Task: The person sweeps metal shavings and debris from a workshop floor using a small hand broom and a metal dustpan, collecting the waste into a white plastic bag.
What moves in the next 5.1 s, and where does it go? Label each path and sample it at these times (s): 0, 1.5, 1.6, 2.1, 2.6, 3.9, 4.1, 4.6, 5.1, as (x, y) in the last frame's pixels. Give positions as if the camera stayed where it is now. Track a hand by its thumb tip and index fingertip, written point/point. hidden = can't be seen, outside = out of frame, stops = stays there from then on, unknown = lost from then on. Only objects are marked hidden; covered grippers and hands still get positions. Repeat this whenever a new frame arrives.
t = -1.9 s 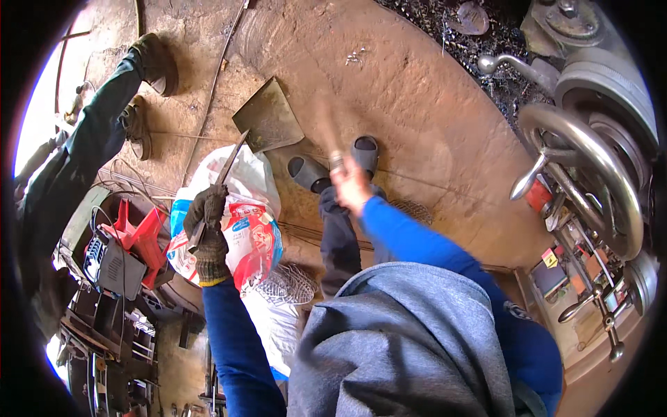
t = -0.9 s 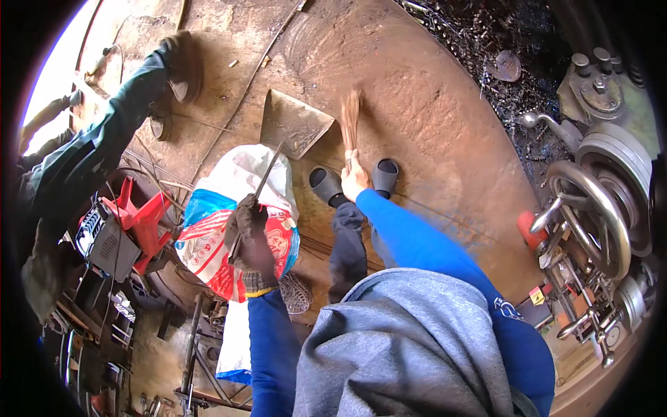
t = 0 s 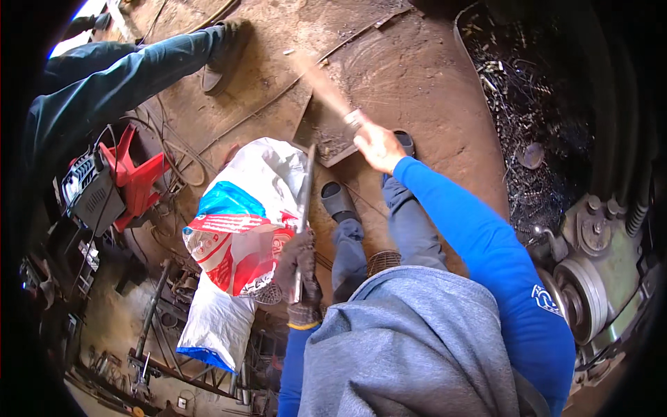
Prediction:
straw hand broom: (329, 92) (388, 149) (364, 154) (356, 119) (365, 95) (409, 74) (442, 63) (453, 50) (466, 118)
long-handled metal dustpan: hidden hidden hidden hidden hidden (320, 91) (320, 92) (320, 90) (308, 100)
right hand: (355, 140)/(356, 116) (426, 157)/(418, 145) (407, 157)/(403, 146) (391, 132)/(386, 119) (409, 120)/(406, 107) (424, 114)/(435, 97) (435, 94)/(443, 87) (442, 82)/(454, 71) (462, 134)/(466, 131)

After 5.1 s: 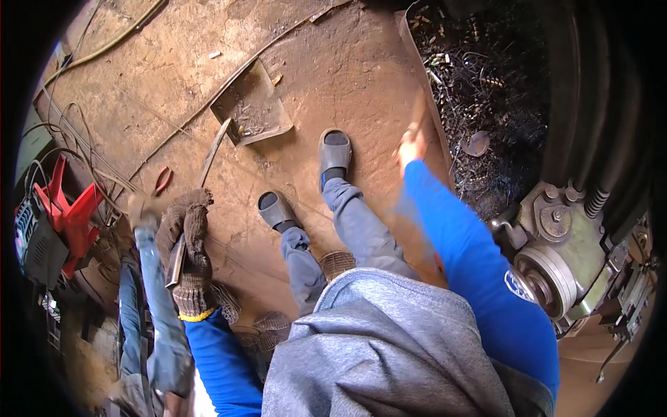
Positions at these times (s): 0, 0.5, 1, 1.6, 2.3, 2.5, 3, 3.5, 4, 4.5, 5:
straw hand broom: (417, 115) (392, 123) (365, 112) (381, 47) (285, 135) (340, 101) (327, 116) (243, 159) (198, 191) (230, 135) (293, 94)
long-handled metal dustpan: (249, 106) (268, 105) (258, 109) (259, 106) (248, 110) (242, 114) (195, 142) (137, 242) (130, 253) (146, 176) (146, 141)
left hand: (201, 200)/(206, 192) (200, 195)/(205, 186) (219, 192)/(225, 184) (219, 189)/(224, 182) (215, 196)/(221, 189) (210, 197)/(214, 189) (183, 245)/(185, 234) (157, 349)/(159, 336) (158, 362)/(159, 352) (137, 332)/(140, 318) (115, 307)/(120, 292)
right hand: (413, 131)/(416, 128) (374, 159)/(386, 150) (357, 149)/(364, 141) (367, 86)/(375, 78) (309, 186)/(314, 162) (345, 146)/(356, 126) (339, 172)/(352, 149) (270, 193)/(272, 169) (227, 214)/(224, 192) (268, 167)/(265, 148) (333, 132)/(334, 110)

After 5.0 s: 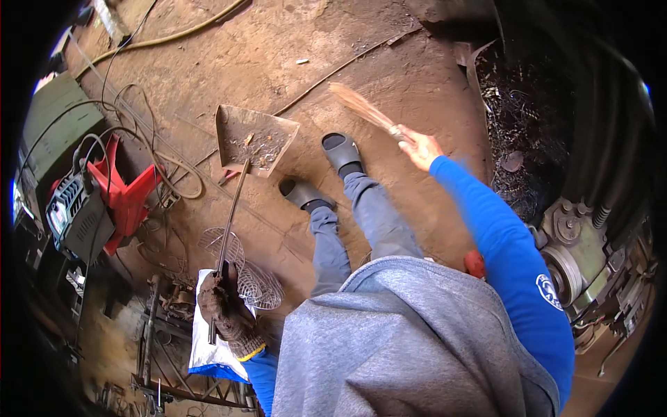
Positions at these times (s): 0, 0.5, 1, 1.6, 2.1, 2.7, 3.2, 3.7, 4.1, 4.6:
straw hand broom: (368, 111) (450, 105) (448, 96) (418, 101) (390, 113) (374, 108) (367, 140) (339, 117) (362, 107) (210, 126)
long-handled metal dustpan: (253, 142) (304, 140) hidden hidden (330, 124) (319, 129) (335, 122) (306, 133) (279, 153) (216, 205)
left hand: (210, 296)/(215, 282) (259, 264)/(259, 252) unknown
right hand: (403, 146)/(402, 127) (449, 134)/(456, 127) (447, 118)/(455, 112) (410, 129)/(422, 124) (397, 158)/(406, 143) (373, 149)/(384, 136) (362, 172)/(364, 166) (341, 157)/(347, 141) (384, 151)/(390, 129) (238, 149)/(237, 135)

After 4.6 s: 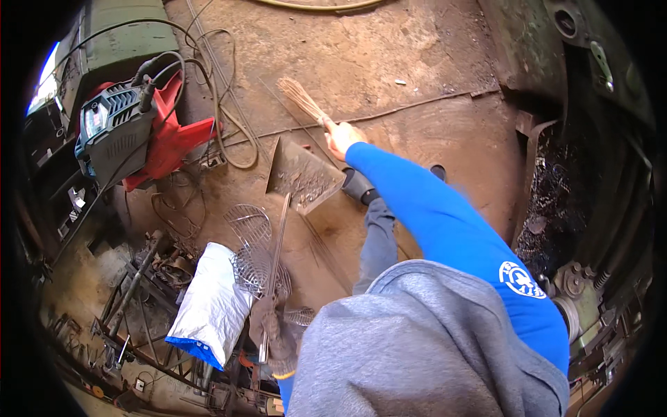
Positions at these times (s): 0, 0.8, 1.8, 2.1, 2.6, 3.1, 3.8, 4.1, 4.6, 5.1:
straw hand broom: (306, 103) (430, 114) (373, 65) (310, 34) (328, 63) (344, 68) (328, 93) (373, 120) (462, 106) (491, 97)
long-handled metal dustpan: (301, 178) (294, 156) (262, 87) (276, 69) (274, 32) (274, 32) (313, 18) (321, 21) (368, 17) (453, 25)
left hand: (270, 310)/(269, 304) (250, 297)/(252, 288) (174, 245)/(188, 239) (187, 183)/(197, 183) (187, 99)/(196, 99) (185, 98)/(194, 96) (221, 67)/(225, 68) (225, 77)/(231, 78) (256, 59)/(260, 60) (421, 52)/(419, 50)
right hand: (328, 136)/(328, 123) (451, 151)/(452, 139) (397, 109)/(393, 92) (321, 63)/(325, 54) (341, 100)/(345, 90) (361, 108)/(366, 92) (308, 130)/(324, 120) (344, 140)/(359, 140) (452, 133)/(464, 130) (488, 128)/(499, 121)

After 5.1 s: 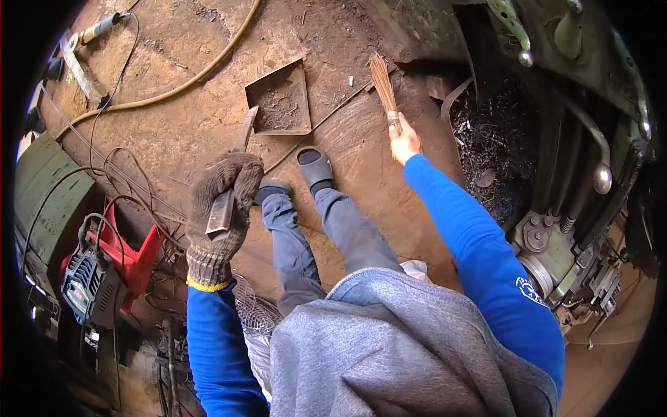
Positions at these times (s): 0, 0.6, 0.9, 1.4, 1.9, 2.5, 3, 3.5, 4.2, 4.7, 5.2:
straw hand broom: (385, 92) (388, 100) (358, 132) (362, 128) (307, 139) (364, 101) (391, 94) (386, 106) (359, 128) (366, 90) (323, 33)
long-handled metal dustpan: (278, 102) (303, 92) (299, 92) (294, 92) (296, 95) (291, 95) (293, 91) (293, 91) (289, 91) (282, 90) (272, 89)
left hand: (255, 176)/(255, 167) (293, 161)/(293, 156) (286, 152)/(284, 147) (255, 148)/(256, 145) (269, 173)/(271, 164) (271, 163)/(270, 160) (271, 161)/(270, 158) (272, 164)/(270, 156) (268, 164)/(268, 160) (259, 168)/(258, 163) (261, 168)/(261, 162)
right hand: (392, 127)/(403, 112) (384, 131)/(394, 119) (358, 170)/(368, 157) (361, 167)/(372, 154) (309, 181)/(319, 166) (371, 139)/(373, 128) (383, 127)/(387, 121) (384, 128)/(384, 126) (357, 163)/(364, 152) (376, 129)/(383, 117) (340, 73)/(345, 53)

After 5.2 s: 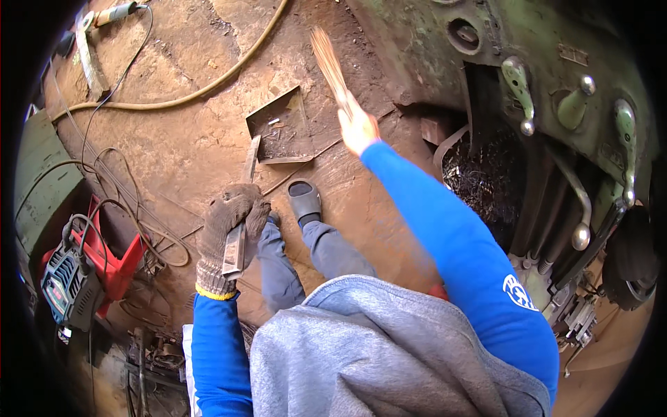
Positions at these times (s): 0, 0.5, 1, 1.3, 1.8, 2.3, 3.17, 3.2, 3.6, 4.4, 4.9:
straw hand broom: (330, 69) (341, 34) (349, 33) (358, 88) (336, 95) (324, 91) (361, 77) (352, 91) (333, 54) (385, 99) (334, 152)
long-handled metal dustpan: (279, 129) (265, 127) (244, 134) (248, 133) (252, 131) (254, 128) (259, 122) (251, 129) (263, 122) (287, 127) (295, 131)
right hand: (341, 113)/(348, 92) (364, 69)/(365, 52) (376, 59)/(374, 46) (379, 114)/(377, 99) (347, 131)/(353, 116) (343, 134)/(351, 114) (350, 100)/(352, 92) (355, 120)/(358, 109) (340, 83)/(342, 76) (387, 133)/(395, 122) (347, 190)/(356, 173)

